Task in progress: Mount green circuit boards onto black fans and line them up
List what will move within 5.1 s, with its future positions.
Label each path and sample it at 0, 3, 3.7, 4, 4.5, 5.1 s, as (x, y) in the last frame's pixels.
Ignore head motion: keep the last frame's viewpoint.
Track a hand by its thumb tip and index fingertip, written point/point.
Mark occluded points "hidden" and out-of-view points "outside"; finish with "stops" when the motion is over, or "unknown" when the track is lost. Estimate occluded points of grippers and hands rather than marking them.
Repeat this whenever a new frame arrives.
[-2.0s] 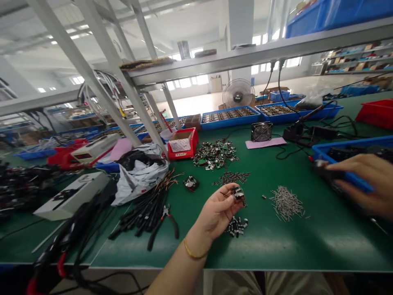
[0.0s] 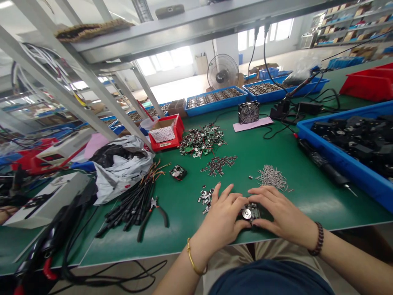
black fan with silver hub: (248, 214) hidden hidden hidden (180, 170) (180, 170)
green circuit board: (253, 210) hidden hidden hidden (184, 168) (184, 168)
green circuit board: hidden hidden hidden hidden (208, 157) (219, 167)
left hand: (252, 227)/(254, 205) (194, 158)/(198, 154) (190, 160)/(196, 156) (191, 163)/(198, 158) (196, 156)/(209, 158) (218, 168)/(217, 159)
right hand: (254, 218)/(248, 203) (279, 193)/(270, 184) (222, 145)/(221, 141) (200, 140)/(198, 133) (210, 163)/(199, 147) (224, 177)/(217, 157)

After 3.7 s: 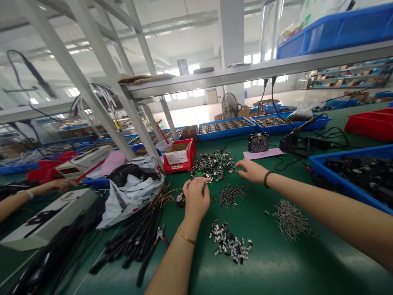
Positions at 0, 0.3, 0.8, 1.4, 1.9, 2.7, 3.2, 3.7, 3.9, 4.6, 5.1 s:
green circuit board: hidden hidden (224, 184) (235, 196) (217, 188) (235, 197) (234, 198) (215, 186) (216, 187) (217, 187) (233, 193)
left hand: (205, 186)/(211, 181) (206, 189)/(214, 184) (214, 183)/(224, 185) (235, 198)/(233, 187) (220, 192)/(220, 183) (230, 203)/(233, 194) (231, 201)/(233, 193) (217, 187)/(216, 182) (217, 189)/(218, 182) (218, 190)/(219, 181) (231, 198)/(231, 186)
right hand: (236, 172)/(235, 167) (213, 164)/(212, 158) (225, 190)/(215, 173) (240, 208)/(233, 185) (238, 204)/(238, 206) (240, 194)/(237, 193) (238, 197)/(235, 197) (238, 207)/(232, 204) (240, 210)/(239, 212) (243, 218)/(236, 215) (240, 195)/(239, 194)

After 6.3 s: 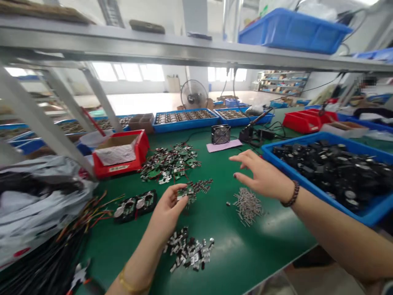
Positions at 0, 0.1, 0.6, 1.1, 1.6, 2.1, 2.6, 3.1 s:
green circuit board: (187, 193) (185, 191) (175, 188) (200, 237) (254, 269) (269, 244) (266, 253) (254, 257)
black fan with silver hub: hidden hidden (282, 144) (237, 254) (242, 258) (247, 261) (250, 262) (254, 271)
left hand: (190, 194)/(188, 187) (188, 191)/(185, 184) (178, 188)/(175, 180) (204, 241)/(199, 224) (261, 284)/(243, 248) (261, 293)/(232, 245) (244, 287)/(246, 246) (251, 294)/(240, 237)
right hand: (238, 173)/(231, 159) (265, 157)/(261, 146) (276, 146)/(279, 143) (247, 284)/(227, 272) (264, 267)/(255, 259) (273, 239)/(264, 233) (272, 252)/(264, 247) (263, 252)/(256, 249)

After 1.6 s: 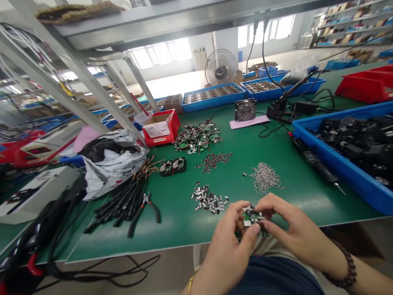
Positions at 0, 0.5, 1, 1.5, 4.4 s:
green circuit board: (253, 217) (272, 205) (268, 212) (257, 212) (165, 185)
black fan with silver hub: (247, 212) (252, 216) (252, 215) (255, 221) (163, 188)
left hand: (257, 227)/(247, 204) (261, 238)/(241, 203) (245, 230)/(251, 205) (251, 236)/(246, 197) (145, 125)/(144, 127)
right hand: (262, 218)/(255, 211) (276, 202)/(269, 198) (275, 213)/(269, 208) (266, 210)/(259, 208) unknown

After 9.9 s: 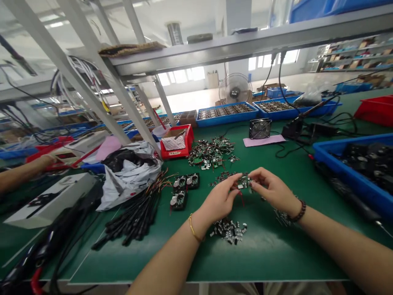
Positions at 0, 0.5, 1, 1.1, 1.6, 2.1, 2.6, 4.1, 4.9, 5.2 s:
green circuit board: (244, 182) (222, 168) (222, 171) (225, 174) (238, 182) (238, 184) (231, 176) (226, 172) (239, 178) (238, 180)
left hand: (239, 192)/(244, 176) (220, 172)/(220, 163) (221, 175)/(223, 166) (222, 177)/(225, 167) (234, 186)/(236, 180) (237, 186)/(237, 180) (225, 175)/(227, 171) (224, 173)/(224, 168) (232, 183)/(234, 172) (236, 185)/(238, 174)
right hand: (250, 182)/(248, 179) (251, 181)/(245, 174) (247, 187)/(245, 185) (246, 187)/(245, 186) (245, 181)/(243, 180) (243, 182)/(240, 182) (244, 184)/(235, 173) (243, 192)/(241, 192) (245, 183)/(245, 181) (243, 183)/(241, 182)

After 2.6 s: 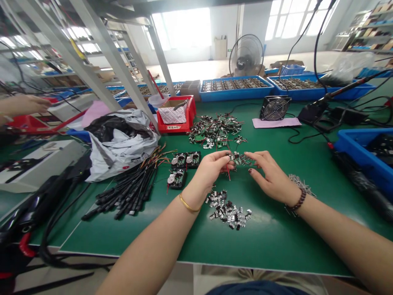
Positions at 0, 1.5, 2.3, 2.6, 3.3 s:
green circuit board: (237, 158) (231, 154) (247, 162) (246, 164) (243, 163)
left hand: (231, 157)/(232, 153) (229, 155)/(229, 148) (238, 166)/(241, 154) (242, 169)/(246, 157) (244, 168)/(245, 158)
right hand: (251, 169)/(242, 155) (246, 177)/(244, 176) (254, 168)/(254, 166) (252, 168)/(250, 167) (254, 168)/(244, 164)

